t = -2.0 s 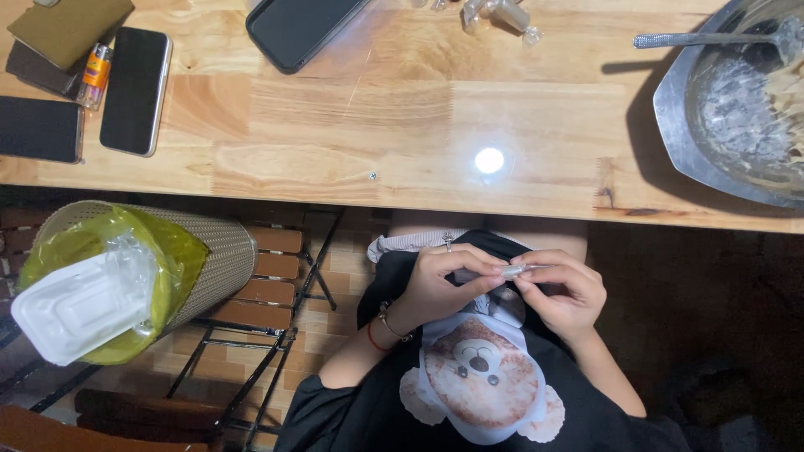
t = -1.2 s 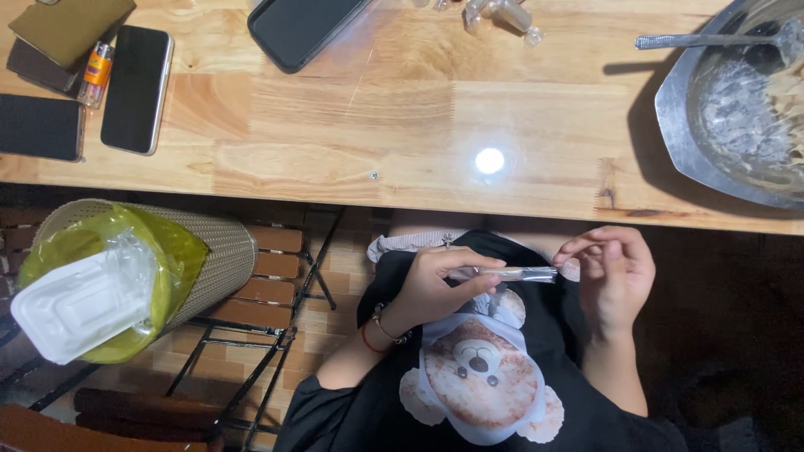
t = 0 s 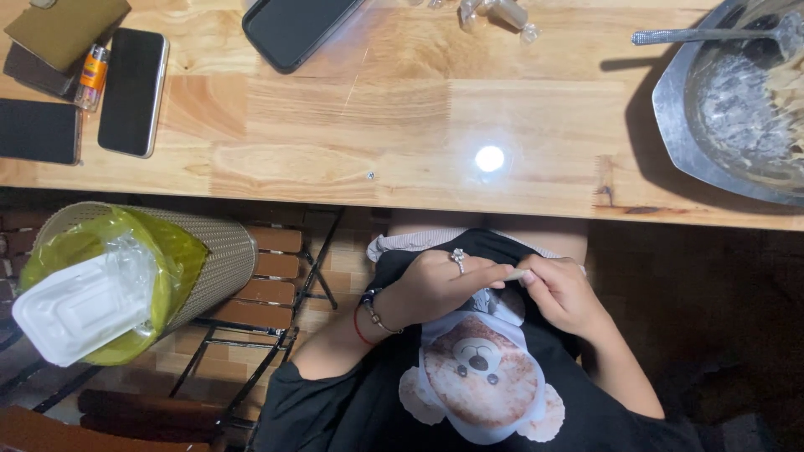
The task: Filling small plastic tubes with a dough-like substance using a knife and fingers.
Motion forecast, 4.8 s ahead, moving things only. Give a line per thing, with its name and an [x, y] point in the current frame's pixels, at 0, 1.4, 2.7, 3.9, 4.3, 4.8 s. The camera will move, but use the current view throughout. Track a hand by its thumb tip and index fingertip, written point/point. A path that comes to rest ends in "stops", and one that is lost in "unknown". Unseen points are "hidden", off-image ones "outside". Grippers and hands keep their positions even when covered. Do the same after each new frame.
dough piece in twisted clear wrapper: [514, 274] [498, 285] [510, 286] [506, 287] [511, 289] [500, 293]
left hand: [501, 277]/[517, 269] [498, 272]/[495, 307] [507, 281]/[510, 263] [500, 281]/[517, 277] [504, 291]/[507, 278] [486, 318]/[480, 300]
right hand: [524, 270]/[521, 287] [507, 302]/[523, 295] [519, 290]/[524, 306] [517, 296]/[525, 308] [522, 289]/[528, 310] [512, 295]/[532, 313]

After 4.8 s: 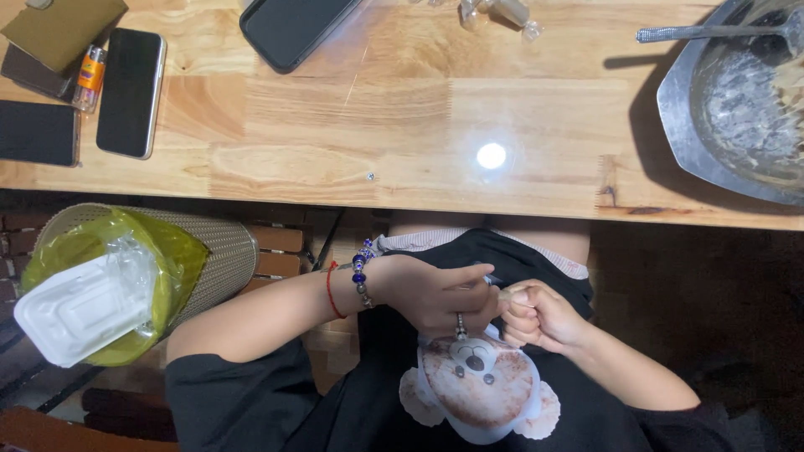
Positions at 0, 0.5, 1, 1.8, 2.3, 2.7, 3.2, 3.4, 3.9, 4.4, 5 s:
dough piece in twisted clear wrapper: [501, 294] [518, 294] [511, 294] [515, 293] [517, 298] [508, 289] [511, 274] [511, 269] [506, 276] [502, 275] [498, 270]
left hand: [488, 320]/[481, 302] [517, 303]/[510, 278] [499, 301]/[510, 284] [508, 278]/[515, 287] [499, 324]/[514, 297] [480, 329]/[485, 304] [505, 275]/[514, 258] [508, 264]/[513, 235] [518, 283]/[488, 295] [496, 272]/[497, 294] [499, 277]/[499, 269]
right hand: [514, 296]/[534, 313] [537, 297]/[539, 323] [518, 291]/[539, 309] [533, 299]/[538, 315] [524, 295]/[542, 318] [513, 292]/[532, 306] [556, 282]/[523, 271] [517, 280]/[511, 263] [542, 289]/[521, 282] [533, 276]/[511, 278] [514, 276]/[512, 281]

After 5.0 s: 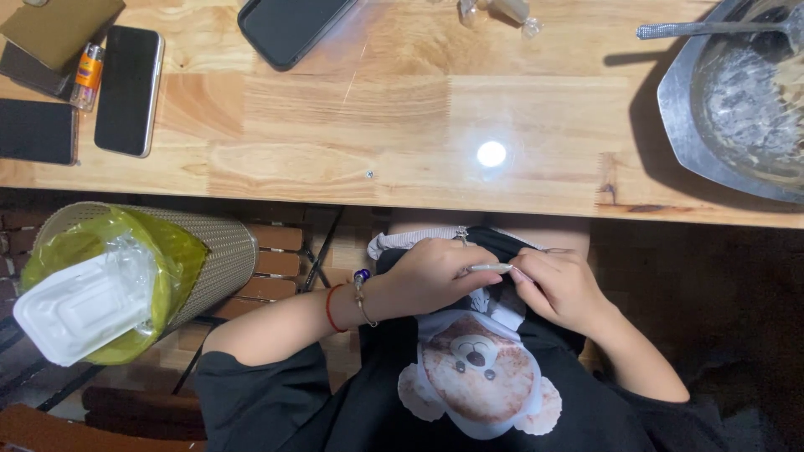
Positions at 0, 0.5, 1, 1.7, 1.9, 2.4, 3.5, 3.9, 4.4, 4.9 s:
dough piece in twisted clear wrapper: [498, 267] [504, 282] [514, 285] [513, 284] [514, 287] [510, 291] [517, 289] [519, 286] [517, 282] [513, 289]
left hand: [498, 275]/[498, 267] [485, 287]/[485, 279] [508, 277]/[520, 255] [502, 270]/[514, 287] [501, 277]/[520, 278] [490, 320]/[514, 301] [502, 277]/[516, 275] [497, 307]/[519, 290] [508, 304]/[500, 287] [502, 293]/[522, 275]
right hand: [513, 274]/[512, 278] [511, 280]/[527, 294] [533, 288]/[542, 310] [530, 290]/[535, 313] [528, 286]/[534, 312] [517, 286]/[538, 300] [532, 310]/[538, 298] [527, 283]/[543, 302] [538, 287]/[533, 303] [532, 290]/[531, 308]

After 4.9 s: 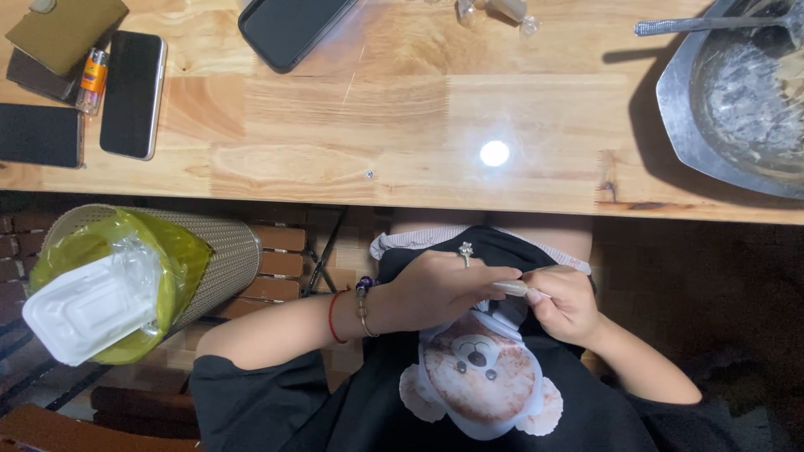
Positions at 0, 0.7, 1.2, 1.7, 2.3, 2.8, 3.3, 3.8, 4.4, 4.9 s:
dough piece in twisted clear wrapper: [511, 288] [520, 266] [519, 269] [519, 275] [522, 272] [518, 269] [522, 270] [500, 251] [517, 262] [498, 265]
left hand: [499, 291]/[519, 274] [507, 254]/[514, 248] [495, 284]/[517, 271] [513, 280]/[504, 275] [503, 277]/[516, 264] [517, 288]/[516, 278] [511, 275]/[518, 268] [513, 261]/[515, 242] [523, 281]/[519, 252] [515, 280]/[507, 261]
right hand: [530, 288]/[530, 306] [537, 275]/[534, 293] [527, 269]/[542, 286] [536, 278]/[529, 295] [529, 268]/[538, 295] [530, 267]/[542, 291] [524, 268]/[532, 295] [576, 299]/[530, 275] [528, 275]/[535, 256] [557, 265]/[543, 271]

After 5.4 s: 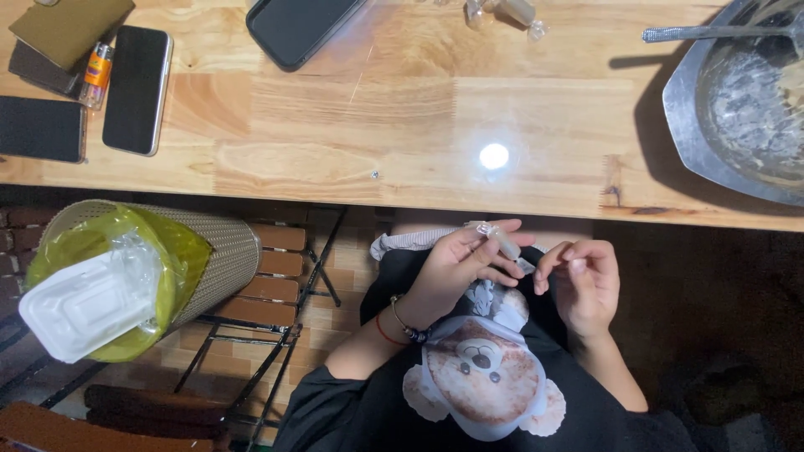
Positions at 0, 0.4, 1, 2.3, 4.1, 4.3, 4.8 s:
dough piece in twisted clear wrapper: [504, 244] [511, 201] [503, 164] [530, 176] [483, 60] stops
left hand: [501, 241]/[520, 225] [506, 213]/[528, 184] [502, 175]/[510, 140] [525, 188]/[524, 151] [471, 32]/[475, 6] unknown
right hand: [578, 261]/[570, 256] [623, 213]/[630, 210] [598, 172]/[607, 170] [538, 186]/[549, 164] [559, 155]/[545, 157] [548, 40]/[540, 8] outside

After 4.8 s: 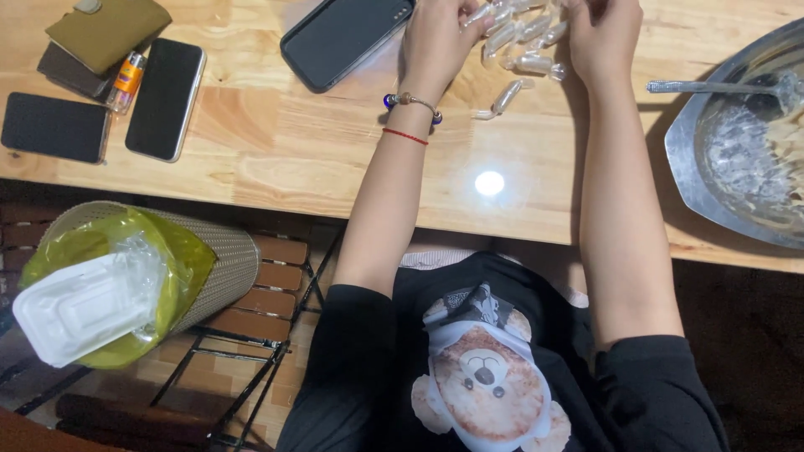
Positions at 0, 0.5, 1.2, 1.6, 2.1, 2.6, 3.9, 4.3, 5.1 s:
bunch of wrapped dough pieces: [480, 15] [508, 21] [512, 24] [522, 17] [475, 21] [489, 26] outside outside outside
left hand: [490, 19]/[470, 16] outside outside outside outside [506, 51]/outside [508, 2]/outside [519, 12]/outside outside

